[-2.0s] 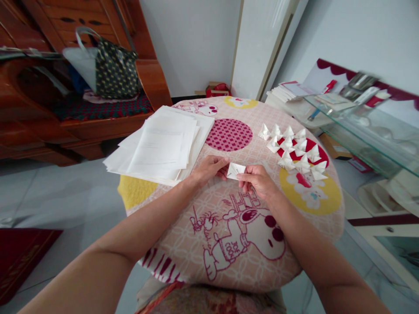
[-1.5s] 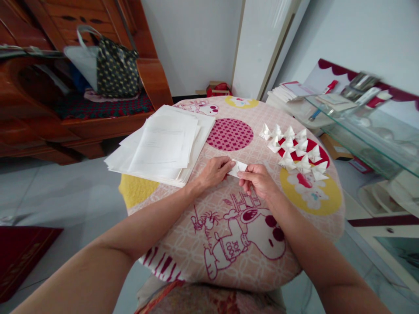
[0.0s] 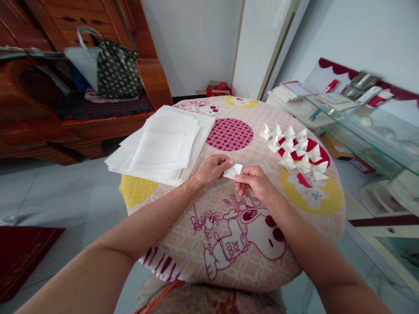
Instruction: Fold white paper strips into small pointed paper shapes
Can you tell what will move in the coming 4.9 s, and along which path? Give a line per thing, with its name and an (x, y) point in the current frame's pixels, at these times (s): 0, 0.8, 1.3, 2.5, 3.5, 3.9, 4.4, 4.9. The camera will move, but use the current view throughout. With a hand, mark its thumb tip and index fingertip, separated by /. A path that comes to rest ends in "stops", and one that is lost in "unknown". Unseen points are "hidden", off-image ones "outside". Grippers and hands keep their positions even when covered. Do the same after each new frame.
small folded white paper boat: (233, 171) (237, 178) stops
left hand: (237, 162)/(228, 171) (234, 176)/(226, 181) (230, 179)/(234, 183) (229, 177)/(230, 181) (227, 177)/(226, 178) (227, 177)/(226, 179) (226, 177)/(225, 179) (231, 178)/(226, 179)
right hand: (233, 177)/(236, 183) (237, 176)/(242, 182) (239, 179)/(240, 182) (242, 181)/(243, 185) (241, 179)/(244, 182) (238, 180)/(242, 181) (243, 179)/(244, 179) (238, 179)/(244, 180)

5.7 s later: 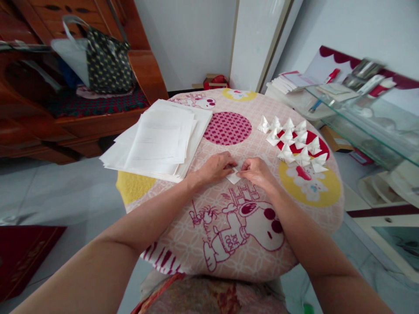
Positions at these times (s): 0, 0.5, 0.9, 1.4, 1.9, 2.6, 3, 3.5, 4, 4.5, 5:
small folded white paper boat: (234, 175) (235, 166) (239, 161) (235, 172) (236, 172) (236, 171) (236, 170) (237, 170) (237, 170) (236, 169) (234, 170)
left hand: (231, 169)/(235, 168) (232, 164)/(233, 162) (232, 165)/(232, 163) (231, 173)/(229, 177) (229, 174)/(227, 178) (227, 170)/(226, 174) (226, 169)/(225, 173) (232, 171)/(225, 172) (231, 171)/(225, 172) (231, 171)/(226, 171) (223, 170)/(227, 168)
right hand: (237, 174)/(242, 174) (237, 169)/(241, 172) (240, 165)/(247, 172) (241, 176)/(239, 181) unknown

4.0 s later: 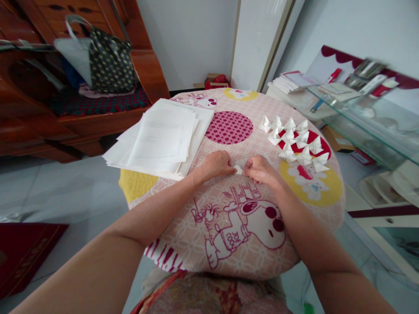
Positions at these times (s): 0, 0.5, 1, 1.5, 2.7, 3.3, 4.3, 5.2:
small folded white paper boat: (238, 169) (237, 168) (235, 169) (238, 168) (240, 176) (239, 175) (240, 179) (239, 182)
left hand: (233, 170)/(227, 171) (232, 170)/(227, 170) (224, 169)/(229, 167) (233, 171)/(231, 170) (238, 179)/(230, 182) (235, 171)/(237, 168) (236, 181)/(238, 179) (232, 176)/(234, 175)
right hand: (244, 174)/(245, 173) (240, 171)/(245, 171) (240, 172)/(245, 172) (241, 174)/(244, 174) (240, 183)/(248, 190) (244, 178)/(242, 173) (241, 182)/(243, 183) (245, 181)/(244, 183)

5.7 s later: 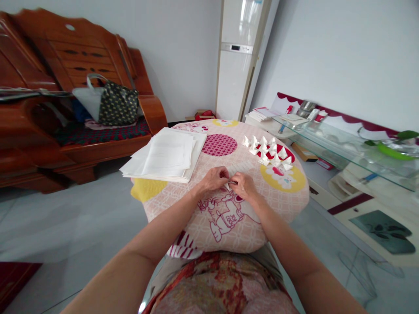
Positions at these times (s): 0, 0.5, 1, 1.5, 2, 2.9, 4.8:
small folded white paper boat: (229, 184) (229, 184) (231, 180) (233, 182) (234, 182) (233, 183) (271, 172)
left hand: (227, 180)/(227, 179) (225, 180)/(225, 180) (228, 182)/(232, 178) (227, 182)/(230, 181) (227, 182)/(229, 181) (225, 182)/(228, 180) (226, 173)/(218, 172)
right hand: (231, 183)/(230, 186) (228, 183)/(227, 184) (232, 183)/(234, 186) (238, 182)/(236, 183) (239, 182)/(242, 187) (239, 185)/(238, 184) (234, 197)/(233, 198)

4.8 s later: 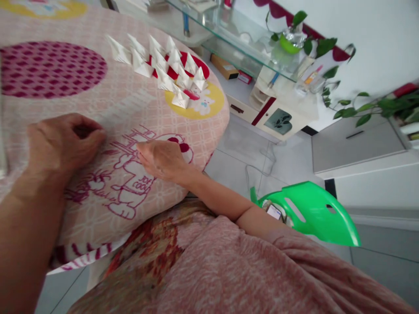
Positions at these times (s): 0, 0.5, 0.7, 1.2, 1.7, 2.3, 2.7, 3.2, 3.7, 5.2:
white rectangular paper sheet: outside outside outside outside outside outside outside outside (63, 98) (97, 129)
right hand: (139, 157)/(142, 158) (142, 155)/(140, 156) (141, 154)/(141, 156) (147, 158)/(148, 160) (121, 132)/(128, 137) (126, 133)/(132, 138) (127, 133)/(132, 139) (115, 134)/(93, 123) (136, 109)/(140, 114) (145, 123)/(142, 122)

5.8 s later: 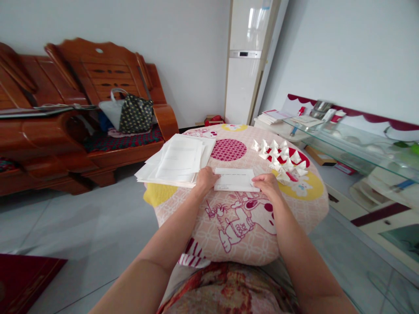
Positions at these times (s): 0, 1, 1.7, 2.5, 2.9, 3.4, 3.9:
left hand: (217, 176)/(213, 176) (217, 174)/(214, 171) (235, 188)/(235, 177) (235, 191)/(236, 177) (235, 191)/(236, 177) (235, 192)/(236, 176) (219, 191)/(228, 178)
right hand: (254, 184)/(251, 181) (254, 183)/(251, 180) (257, 181)/(255, 182) (241, 193)/(240, 194) (255, 194)/(254, 194) (243, 189)/(244, 190) (244, 191)/(244, 191)

